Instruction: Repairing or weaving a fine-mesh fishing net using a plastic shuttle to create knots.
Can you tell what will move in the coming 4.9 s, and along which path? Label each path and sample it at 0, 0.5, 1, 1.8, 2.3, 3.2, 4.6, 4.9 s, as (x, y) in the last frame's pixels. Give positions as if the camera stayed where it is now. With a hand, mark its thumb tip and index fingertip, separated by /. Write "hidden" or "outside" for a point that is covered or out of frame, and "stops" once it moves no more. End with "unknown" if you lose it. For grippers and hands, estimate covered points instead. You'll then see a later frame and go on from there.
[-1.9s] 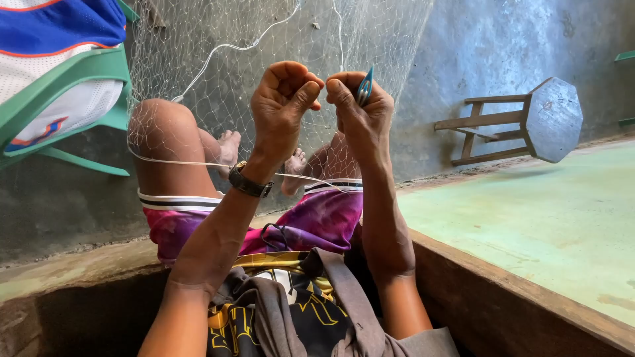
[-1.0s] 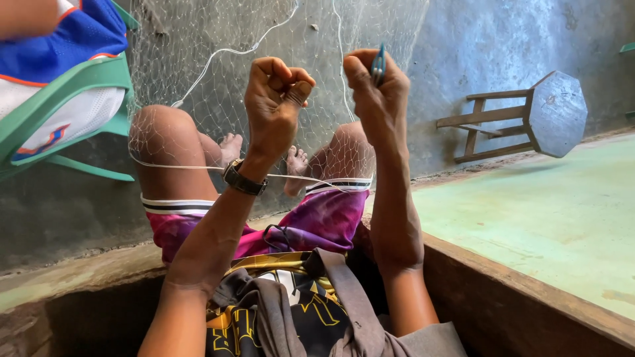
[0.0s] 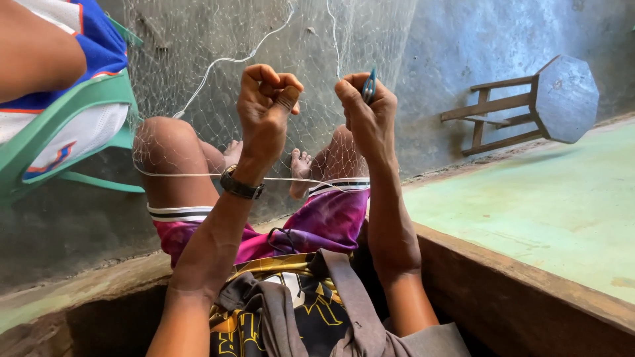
blue plastic netting shuttle: (369, 88) (324, 80) (285, 83) (306, 105) (305, 101) (343, 164) (270, 50) (292, 106)
fine-mesh fishing net with white cord: (270, 89) (269, 91) (262, 89) (268, 98) (263, 101) (264, 99) (280, 114) (264, 104)
left hand: (296, 88)/(277, 83) (291, 88)/(269, 85) (297, 98)/(281, 88) (289, 89)/(267, 88) (287, 91)/(266, 88) (270, 83)/(255, 85) (271, 93)/(273, 90) (242, 86)/(252, 89)
right hand: (341, 84)/(342, 93) (331, 84)/(324, 77) (286, 90)/(285, 69) (311, 111)/(321, 97) (312, 106)/(330, 82) (329, 171)/(338, 148) (320, 65)/(342, 23) (299, 106)/(304, 89)

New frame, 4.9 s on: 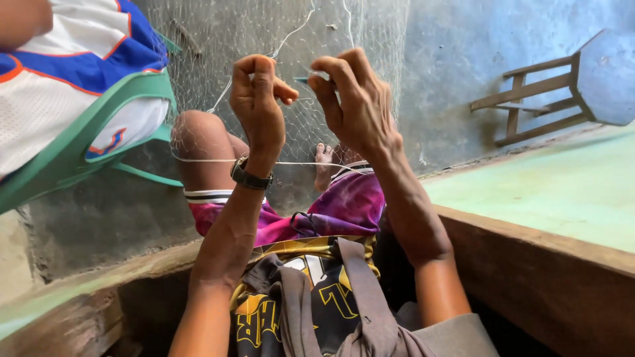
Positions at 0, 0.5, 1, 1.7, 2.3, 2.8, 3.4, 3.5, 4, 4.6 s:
blue plastic netting shuttle: (308, 79) (287, 79) (318, 85) (309, 76) (375, 95) (351, 179) (347, 206) (356, 206) (367, 221) (399, 222)
fine-mesh fishing net with white cord: (283, 81) (284, 80) (283, 78) (283, 82) (287, 80) (298, 96) (294, 90) (293, 80) (276, 66) (266, 80)
left hand: (262, 64)/(272, 68) (287, 78)/(291, 75) (275, 65)/(284, 68) (267, 67)/(279, 70) (310, 75)/(314, 77) (307, 86)/(312, 89) (301, 94)/(302, 88) (309, 91)/(299, 81) (333, 89)/(320, 104) (361, 127)/(363, 123)
right hand: (314, 79)/(318, 63) (297, 84)/(298, 60) (323, 88)/(325, 84) (315, 80)/(313, 72) (378, 94)/(373, 86) (339, 179)/(341, 171) (322, 198)/(323, 191) (328, 195)/(329, 188) (333, 199)/(329, 193) (374, 224)/(368, 188)

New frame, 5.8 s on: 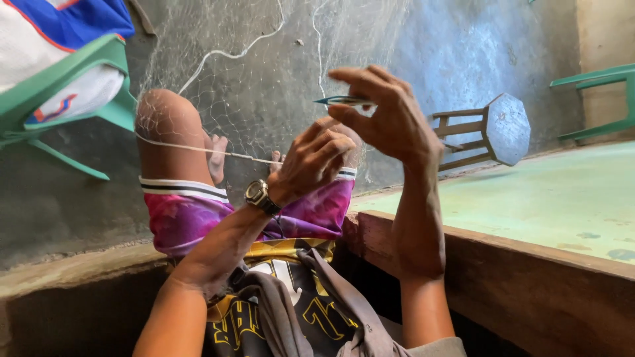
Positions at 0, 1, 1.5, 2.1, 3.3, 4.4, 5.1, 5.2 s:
blue plastic netting shuttle: (345, 100) (335, 124) (336, 124) (387, 164) (243, 234) (237, 229) (271, 270) (270, 268)
fine-mesh fishing net with white cord: (260, 81) (300, 83) (303, 87) (302, 88) (289, 107) (288, 108) (283, 108) (283, 106)
left hand: (345, 148)/(350, 146) (305, 124)/(307, 128) (300, 118)/(302, 122) (306, 118)/(307, 119) (266, 167)/(252, 139) (247, 158)/(238, 132) (258, 140)/(240, 131) (262, 141)/(244, 132)
right hand: (333, 108)/(330, 80) (342, 128)/(341, 120) (331, 124)/(334, 119) (374, 165)/(366, 153) (248, 227)/(246, 211) (242, 224)/(240, 209) (252, 245)/(246, 241) (255, 244)/(247, 239)

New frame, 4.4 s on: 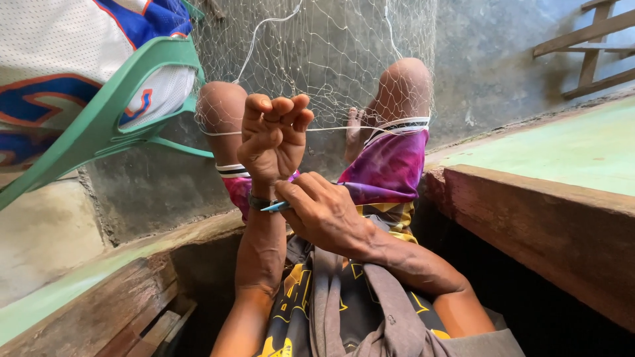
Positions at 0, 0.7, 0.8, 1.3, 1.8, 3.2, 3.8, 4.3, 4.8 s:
blue plastic netting shuttle: (278, 206) (307, 249) (304, 247) (326, 160) (350, 59) (370, 47) (454, 22) (371, 141) (400, 128)
fine-mesh fishing net with white cord: (314, 65) (312, 66) (312, 64) (304, 37) (299, 34) (303, 38) (312, 39) (318, 51) (308, 50)
left hand: (280, 133)/(263, 108) (290, 110)/(271, 103) (295, 111)/(275, 104) (285, 55)/(300, 52) (303, 49)/(316, 59) (317, 47)/(327, 55) (344, 36)/(345, 25) (342, 57)/(342, 54) (318, 55)/(316, 43)
right hand: (284, 200)/(277, 187) (287, 224)/(279, 221) (288, 224)/(278, 219) (356, 113)/(370, 63) (343, 60)/(364, 40) (362, 46)/(367, 40) (453, 38)/(452, 27) (363, 142)/(365, 139) (374, 117)/(369, 115)

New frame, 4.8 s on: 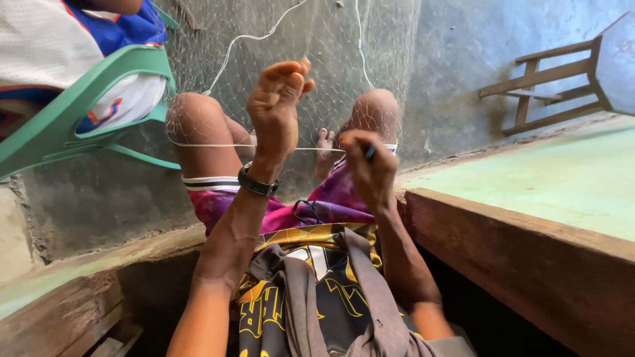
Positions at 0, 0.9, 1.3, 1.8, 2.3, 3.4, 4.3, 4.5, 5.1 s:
blue plastic netting shuttle: (369, 152) (329, 125) (335, 181) (358, 202) (313, 179) (314, 167) (299, 106) (275, 104) (204, 238)
fine-mesh fishing net with white cord: (288, 73) (325, 47) (331, 76) (355, 78) (312, 64) (305, 61) (298, 66) (307, 64) (302, 58)
left hand: (296, 78)/(295, 68) (224, 103)/(224, 104) (254, 138)/(283, 129) (294, 90)/(316, 98) (263, 64)/(268, 60) (246, 76)/(260, 84) (279, 106)/(263, 107) (281, 108)/(269, 107) (276, 112)/(248, 112)
right hand: (346, 140)/(341, 137) (311, 136)/(325, 104) (335, 174)/(332, 171) (362, 197)/(360, 193) (319, 177)/(311, 165) (305, 168)/(306, 150) (296, 106)/(297, 89) (274, 109)/(275, 89) (217, 237)/(203, 224)

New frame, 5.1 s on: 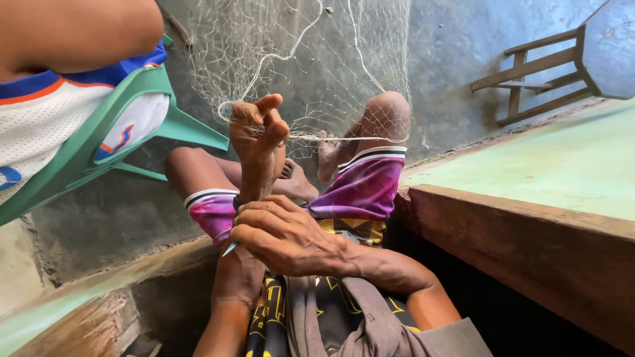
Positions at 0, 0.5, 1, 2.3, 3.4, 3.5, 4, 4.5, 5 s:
blue plastic netting shuttle: (232, 247) (279, 175) (317, 116) (349, 141) (331, 147) (337, 144) (336, 154) (326, 150) (335, 151)
fine-mesh fishing net with white cord: (308, 69) (309, 72) (323, 70) (305, 90) (311, 92) (313, 93) stops
left hand: (285, 122)/(258, 125) (276, 111)/(266, 117) (293, 116)/(286, 118) (299, 135)/(282, 133) (305, 126)/(285, 130) (304, 127)/(284, 131) (302, 125)/(283, 132) (301, 124)/(284, 133) (299, 120)/(283, 129)
right hand: (246, 246)/(230, 234) (323, 126)/(320, 117) (315, 123)/(316, 105) (344, 151)/(340, 137) (308, 126)/(309, 121) (307, 128)/(309, 123) (310, 136)/(312, 125) (309, 128)/(312, 121) (309, 132)/(310, 128)

